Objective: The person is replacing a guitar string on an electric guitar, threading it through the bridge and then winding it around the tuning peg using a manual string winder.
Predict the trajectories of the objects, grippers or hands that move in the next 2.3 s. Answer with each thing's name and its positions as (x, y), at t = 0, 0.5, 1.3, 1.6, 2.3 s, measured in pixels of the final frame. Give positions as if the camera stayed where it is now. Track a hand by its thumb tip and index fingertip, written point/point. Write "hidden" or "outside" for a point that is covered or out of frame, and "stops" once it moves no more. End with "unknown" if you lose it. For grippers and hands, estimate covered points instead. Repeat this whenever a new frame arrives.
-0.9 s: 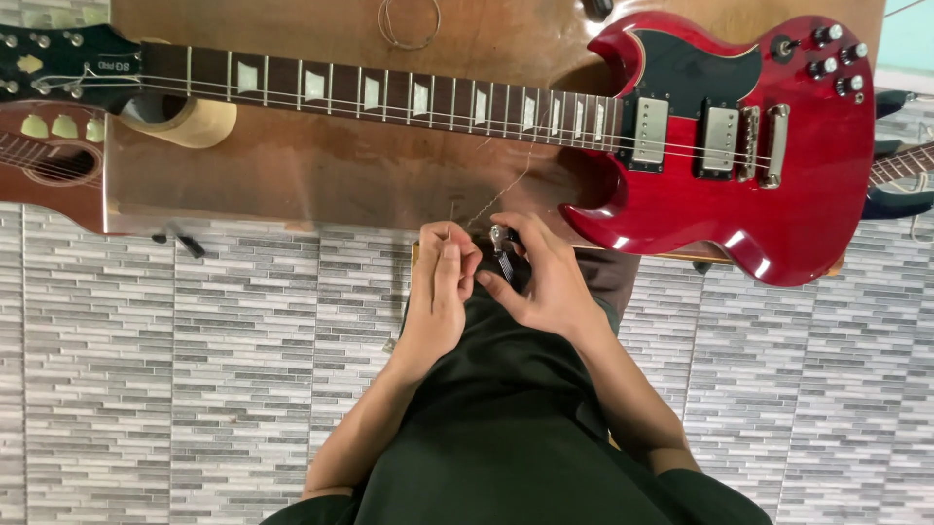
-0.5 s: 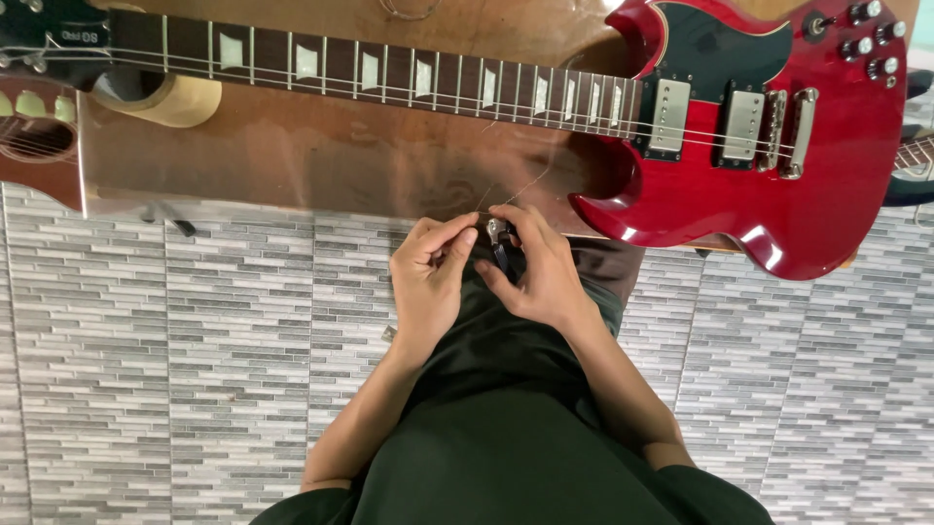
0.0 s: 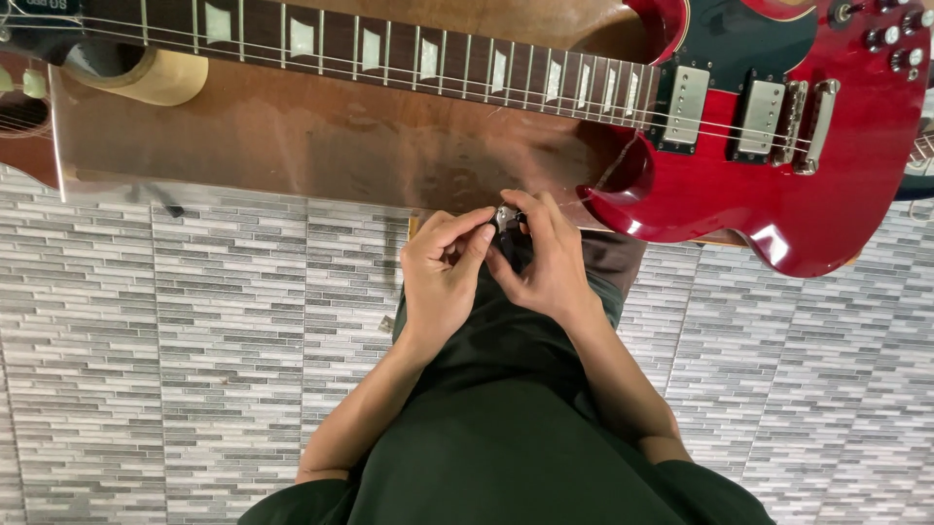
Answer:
small black-handled wire cutters: (508, 230) (503, 223) (466, 147) (465, 146) (509, 102)
left hand: (491, 228)/(491, 207) (485, 221)/(487, 202) (457, 149)/(456, 137) (456, 147)/(457, 136) (421, 191)/(429, 183)
right hand: (486, 248)/(502, 193) (487, 239)/(501, 182) (483, 182)/(492, 133) (492, 172)/(496, 134) (533, 131)/(533, 114)

